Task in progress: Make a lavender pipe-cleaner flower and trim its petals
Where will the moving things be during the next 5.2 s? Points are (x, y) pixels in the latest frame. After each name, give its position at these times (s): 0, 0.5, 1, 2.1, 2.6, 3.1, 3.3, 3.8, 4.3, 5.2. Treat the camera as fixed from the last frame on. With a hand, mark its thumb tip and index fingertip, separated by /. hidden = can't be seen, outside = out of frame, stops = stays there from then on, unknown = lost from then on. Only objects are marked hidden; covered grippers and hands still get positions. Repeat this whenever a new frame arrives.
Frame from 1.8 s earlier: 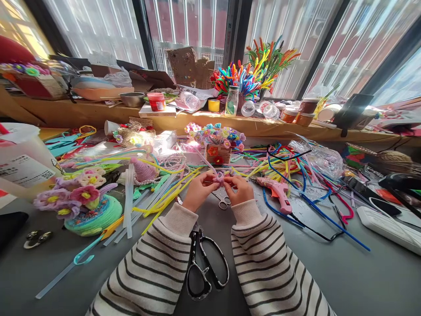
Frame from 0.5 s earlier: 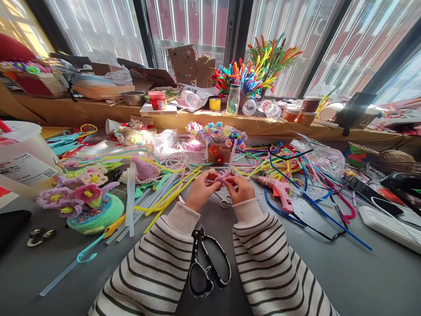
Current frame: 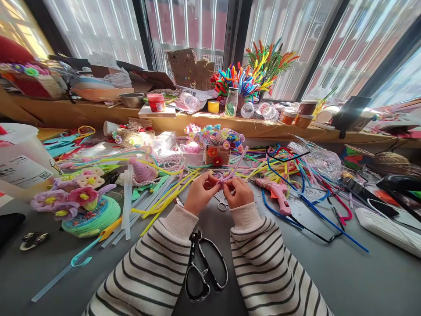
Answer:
left hand: (223, 186)/(217, 185) (222, 186)/(220, 183) (224, 184)/(220, 180) (226, 189)/(227, 182) (213, 172)/(225, 180) (216, 174)/(227, 182) (216, 173)/(227, 184) (218, 176)/(218, 191) (221, 179)/(217, 191) (231, 191)/(225, 197)
right hand: (225, 185)/(224, 188) (224, 184)/(223, 187) (225, 183)/(223, 186) (230, 178)/(229, 181) (228, 180)/(228, 183) unknown

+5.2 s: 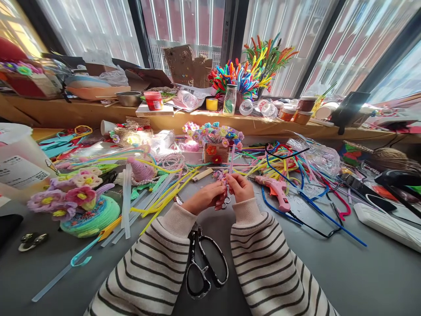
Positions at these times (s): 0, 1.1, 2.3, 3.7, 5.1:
lavender pipe-cleaner flower: (225, 178) (221, 176) (217, 176) (218, 180) (216, 166)
left hand: (230, 188)/(224, 194) (215, 175)/(213, 167) (221, 180)/(211, 164) (223, 187)/(224, 188) (217, 176)/(217, 173)
right hand: (228, 176)/(227, 181) (233, 172)/(230, 175) (221, 179)/(223, 171) (220, 181)/(223, 181) (238, 173)/(234, 173)

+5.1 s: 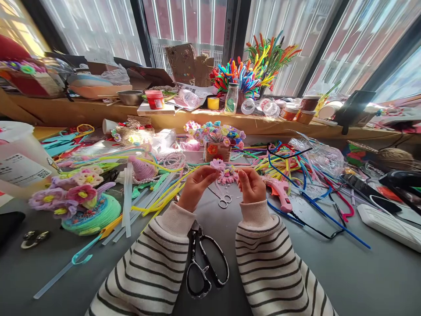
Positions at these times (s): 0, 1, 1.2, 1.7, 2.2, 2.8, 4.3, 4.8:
lavender pipe-cleaner flower: (218, 165) (222, 176) (222, 176) (223, 174) (224, 173) (222, 173) (222, 176) (223, 177)
left hand: (218, 176)/(218, 172) (224, 181)/(225, 176) (224, 181)/(224, 178) (225, 182)/(224, 177) (225, 183)/(224, 180) stops
right hand: (239, 173)/(235, 173) (229, 180)/(225, 177) (227, 181)/(224, 177) (227, 179)/(227, 179) (226, 182)/(225, 181) (226, 180)/(225, 180) (225, 183)/(223, 182) (224, 183)/(223, 182)

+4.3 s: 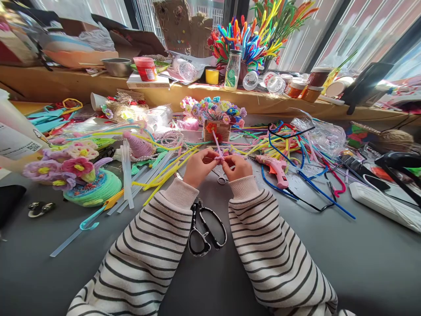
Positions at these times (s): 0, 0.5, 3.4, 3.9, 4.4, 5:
lavender pipe-cleaner flower: (220, 157) (221, 158) (216, 176) (216, 176) (216, 176) (217, 169)

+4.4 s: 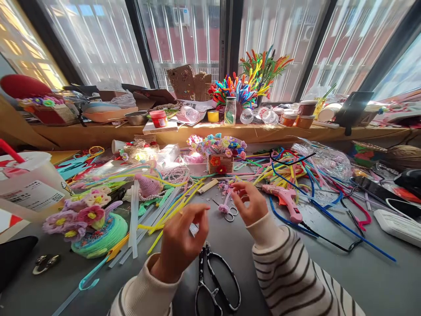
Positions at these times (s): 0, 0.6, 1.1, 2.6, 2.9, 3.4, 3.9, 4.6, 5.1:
lavender pipe-cleaner flower: (224, 206) (225, 199) (226, 194) (208, 180) (214, 185) (213, 185) (213, 184) (216, 187) (216, 187)
left hand: (208, 211)/(211, 205) (224, 194)/(225, 197) (224, 193)/(226, 197) (210, 184)/(209, 178) (214, 188)/(218, 179) (216, 188)/(219, 181) (217, 188)/(216, 187) (218, 190)/(219, 190) (218, 191)/(219, 189)
right hand: (226, 199)/(228, 190) (228, 203)/(223, 201) (229, 199)/(225, 200) (218, 194)/(217, 191) (218, 186)/(214, 191) (221, 187)/(218, 192) (225, 187)/(221, 190) (224, 192)/(222, 191) (223, 188)/(223, 190)

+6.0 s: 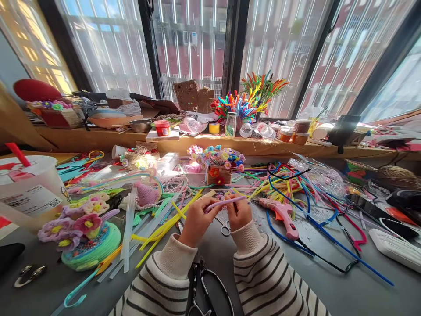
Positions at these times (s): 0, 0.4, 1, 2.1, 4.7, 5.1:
lavender pipe-cleaner flower: (218, 204) (219, 203) (215, 199) (216, 202) (201, 191) (205, 195)
large black scissors: (199, 276) (199, 276) (199, 276) (199, 276) (241, 252) (241, 254)
short yellow pipe-cleaner piece: (224, 199) (224, 198) (222, 201) (221, 206) (210, 193) (213, 194)
left hand: (223, 205)/(223, 207) (225, 207)/(224, 211) (221, 204)/(218, 209) (224, 206)/(221, 210) (207, 195)/(207, 196) (212, 198)/(212, 198)
right hand: (228, 198)/(223, 203) (230, 198)/(225, 201) (225, 197)/(225, 201) (226, 199)/(225, 201) (247, 293)/(242, 285) (248, 307)/(242, 281)

